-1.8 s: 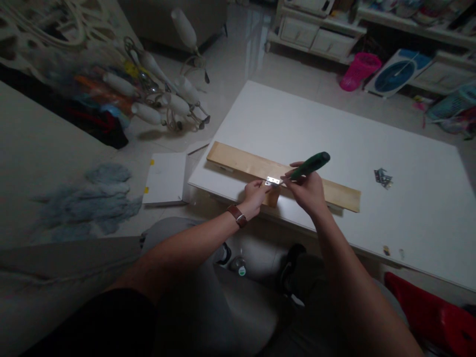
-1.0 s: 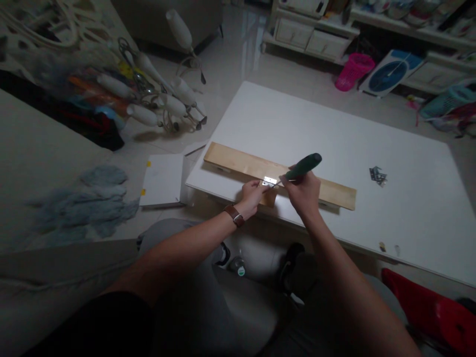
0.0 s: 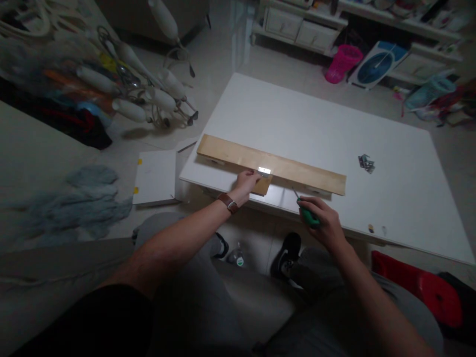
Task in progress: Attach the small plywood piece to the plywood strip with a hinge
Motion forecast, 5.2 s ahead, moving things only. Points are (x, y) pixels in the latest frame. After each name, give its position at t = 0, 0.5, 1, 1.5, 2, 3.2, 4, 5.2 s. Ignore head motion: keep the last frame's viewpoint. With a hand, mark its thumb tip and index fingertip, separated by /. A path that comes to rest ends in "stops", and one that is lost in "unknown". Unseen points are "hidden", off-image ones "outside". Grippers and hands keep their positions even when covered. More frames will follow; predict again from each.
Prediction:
green-handled screwdriver: (306, 211) (299, 207) (301, 207) (297, 211) (308, 210) (336, 214) (349, 205) (375, 188)
left hand: (262, 177)/(258, 177) (253, 176)/(248, 169) (267, 184)/(269, 180) (274, 198)/(278, 195) (277, 199)/(282, 192) (291, 191)/(290, 195) (293, 197)/(294, 200) (313, 192)/(313, 191)
right hand: (303, 215)/(295, 204) (302, 211)/(290, 199) (303, 210)/(293, 198) (301, 221)/(288, 206) (305, 214)/(298, 202) (327, 213)/(326, 207) (337, 203)/(339, 200) (356, 184)/(365, 183)

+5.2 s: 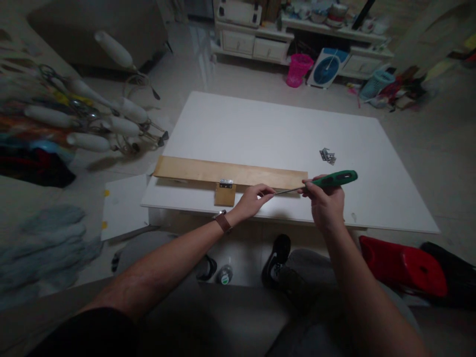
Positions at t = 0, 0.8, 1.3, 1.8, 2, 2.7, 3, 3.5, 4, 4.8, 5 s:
green-handled screwdriver: (321, 182) (256, 164) (244, 165) (243, 166) (242, 167) (223, 164) (224, 164) (225, 163) (228, 166) stops
small metal screw: (271, 194) (219, 185) stops
left hand: (274, 195)/(275, 194) (216, 187)/(219, 190) (218, 186)/(221, 191) (218, 186)/(221, 191) (219, 186)/(222, 191) (219, 186)/(220, 188) stops
right hand: (304, 182)/(314, 179) (238, 165)/(252, 162) (227, 167)/(240, 164) (228, 170)/(239, 165) (226, 172)/(238, 166) (211, 173)/(216, 166) (214, 177)/(213, 159) (214, 178)/(216, 168) (212, 173)/(216, 173) stops

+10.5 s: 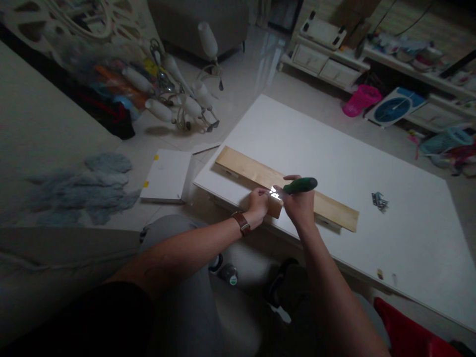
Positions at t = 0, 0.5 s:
green-handled screwdriver: (295, 187) (295, 176)

